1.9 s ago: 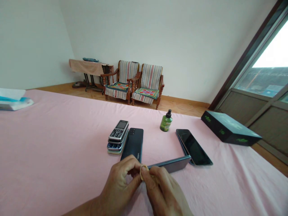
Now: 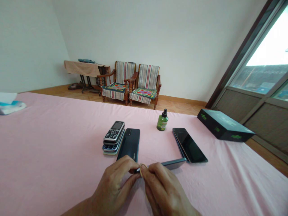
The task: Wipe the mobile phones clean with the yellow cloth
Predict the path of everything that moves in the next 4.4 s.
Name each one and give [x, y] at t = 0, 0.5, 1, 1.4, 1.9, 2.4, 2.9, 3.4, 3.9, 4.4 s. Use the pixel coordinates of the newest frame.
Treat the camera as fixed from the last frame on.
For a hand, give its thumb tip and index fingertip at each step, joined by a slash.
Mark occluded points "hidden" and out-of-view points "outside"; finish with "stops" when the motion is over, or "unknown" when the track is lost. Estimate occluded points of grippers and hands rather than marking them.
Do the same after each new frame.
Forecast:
dark smartphone with two large camera lenses: [163, 164] [151, 162] [150, 160] [150, 159] [152, 160] [151, 160] [157, 157] [153, 159] [152, 158] [152, 156]
yellow cloth: [142, 169] [172, 159] [169, 170] [172, 158] [174, 154] [155, 151] [143, 156] [174, 153] [170, 164] [180, 166]
left hand: [138, 171]/[141, 173] [133, 163]/[134, 165] [132, 162]/[132, 164] [131, 162]/[132, 164] [132, 162]/[133, 164] [133, 164]/[135, 165] [137, 164]/[136, 166] [134, 162]/[134, 163] [133, 160]/[132, 161] [133, 157]/[131, 158]
right hand: [149, 178]/[141, 167] [174, 149]/[169, 143] [172, 156]/[171, 164] [172, 149]/[169, 149] [177, 145]/[172, 142] [158, 161]/[151, 150] [149, 167]/[139, 157] [176, 146]/[172, 142] [173, 157]/[172, 164] [173, 153]/[175, 158]

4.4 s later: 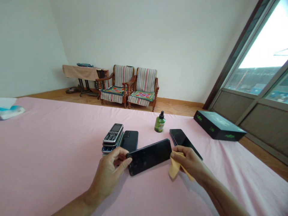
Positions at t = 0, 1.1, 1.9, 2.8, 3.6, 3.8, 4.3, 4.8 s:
dark smartphone with two large camera lenses: [150, 157] [156, 144] [150, 170] [152, 173] stops
yellow cloth: [176, 166] [161, 169] [166, 155] [150, 150] [149, 147] [149, 148] [144, 148] [155, 147]
left hand: [131, 158]/[129, 159] [141, 163]/[138, 157] [145, 181]/[144, 170] [145, 203]/[153, 183] stops
right hand: [169, 153]/[171, 158] [157, 156]/[158, 163] [166, 152]/[161, 148] [154, 154]/[149, 160] [153, 149]/[148, 154] [152, 151]/[148, 156] [148, 150]/[143, 153] [156, 147]/[151, 148]

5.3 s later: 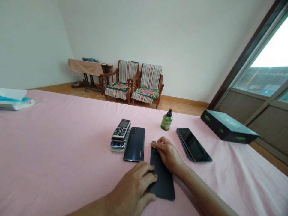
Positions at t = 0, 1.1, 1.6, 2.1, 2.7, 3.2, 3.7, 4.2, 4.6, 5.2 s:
yellow cloth: [154, 144] [160, 148] [154, 144] [165, 147] [163, 150] [158, 159] [163, 147] [164, 185] [160, 145] [153, 152]
left hand: [153, 199]/[161, 181] [154, 199]/[161, 181] [155, 200]/[161, 182] [154, 200]/[161, 181] [154, 199]/[161, 181] [153, 198]/[160, 184] [152, 198]/[158, 186] [151, 196]/[157, 185] [153, 197]/[155, 188] [152, 200]/[154, 192]
right hand: [159, 147]/[150, 147] [163, 151]/[157, 151] [160, 147]/[151, 145] [170, 156]/[162, 155] [170, 158]/[159, 155] [167, 169]/[156, 164] [171, 156]/[158, 150] [171, 197]/[157, 188] [167, 153]/[156, 149] [160, 159]/[150, 156]

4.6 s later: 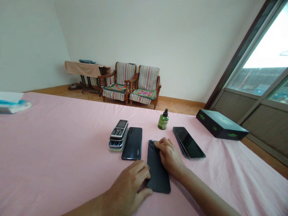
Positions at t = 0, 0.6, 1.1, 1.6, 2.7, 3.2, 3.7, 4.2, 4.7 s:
yellow cloth: [157, 143] [150, 150] [150, 152] [154, 175] [160, 171] [152, 142] [152, 146] [152, 141] [150, 151]
left hand: [150, 192]/[152, 184] [149, 195]/[151, 187] [145, 192]/[152, 180] [144, 190]/[154, 161] [152, 194]/[157, 180] [152, 194]/[156, 181] [152, 195]/[156, 183] unknown
right hand: [164, 151]/[153, 148] [157, 156]/[147, 154] [158, 160]/[146, 158] [157, 185]/[144, 181] [166, 177]/[154, 174] [158, 150]/[148, 149] [156, 148]/[150, 149] [159, 145]/[148, 141] [157, 157]/[145, 153]

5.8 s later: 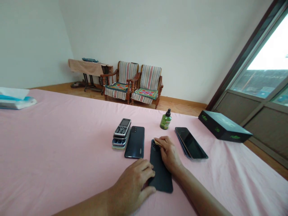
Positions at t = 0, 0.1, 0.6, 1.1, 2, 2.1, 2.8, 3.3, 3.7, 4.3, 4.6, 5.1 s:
dark smartphone with two large camera lenses: [160, 166] [160, 166] [159, 165] [160, 165] [163, 166] [162, 166] [156, 160] [151, 163] [150, 164] [156, 155] [163, 148] [191, 138]
yellow cloth: [158, 143] [154, 142] [162, 159] [174, 166] [175, 162] [175, 161] [166, 167] [164, 170] [163, 171] [179, 182] [186, 173] [203, 157]
left hand: [154, 192]/[158, 180] [154, 192]/[158, 179] [153, 193]/[157, 177] [152, 192]/[157, 170] [151, 191]/[159, 172] [152, 193]/[160, 172] [164, 188]/[159, 156] [155, 168]/[154, 162] [154, 165]/[150, 168] [153, 161]/[155, 156] [154, 166]/[154, 159] [157, 171]/[155, 168]
right hand: [163, 148]/[153, 140] [162, 147]/[151, 141] [169, 165]/[159, 163] [172, 159]/[169, 164] [175, 152]/[173, 159] [175, 152]/[173, 159] [166, 157]/[158, 156] [163, 158]/[156, 161] [161, 159]/[155, 161] [166, 155]/[162, 168] [177, 147]/[173, 156] [200, 138]/[200, 147]

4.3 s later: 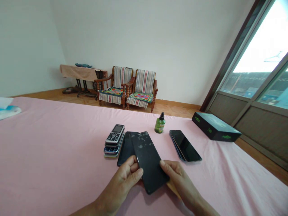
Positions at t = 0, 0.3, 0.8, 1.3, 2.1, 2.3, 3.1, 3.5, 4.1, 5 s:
dark smartphone with two large camera lenses: [150, 161] [157, 154] [185, 141] [186, 143] [183, 144] [183, 144] [183, 143] [183, 143] [183, 143] [183, 140]
yellow cloth: [174, 189] [181, 179] [198, 160] [198, 155] [199, 149] [199, 150] [198, 151] [198, 157] [197, 157] [197, 155]
left hand: [146, 169]/[148, 162] [147, 174]/[148, 166] [151, 179]/[149, 176] [153, 181]/[150, 179] [166, 185]/[167, 179] [185, 155]/[178, 142] [183, 140]/[181, 135] [186, 140]/[174, 132] unknown
right hand: [160, 161]/[156, 175] [170, 152]/[167, 161] [194, 140]/[194, 150] [191, 145]/[194, 150] [192, 144]/[194, 143] [191, 145]/[191, 145] [190, 151]/[186, 144] [191, 160]/[186, 145] [191, 159]/[186, 146] [187, 156]/[186, 145]

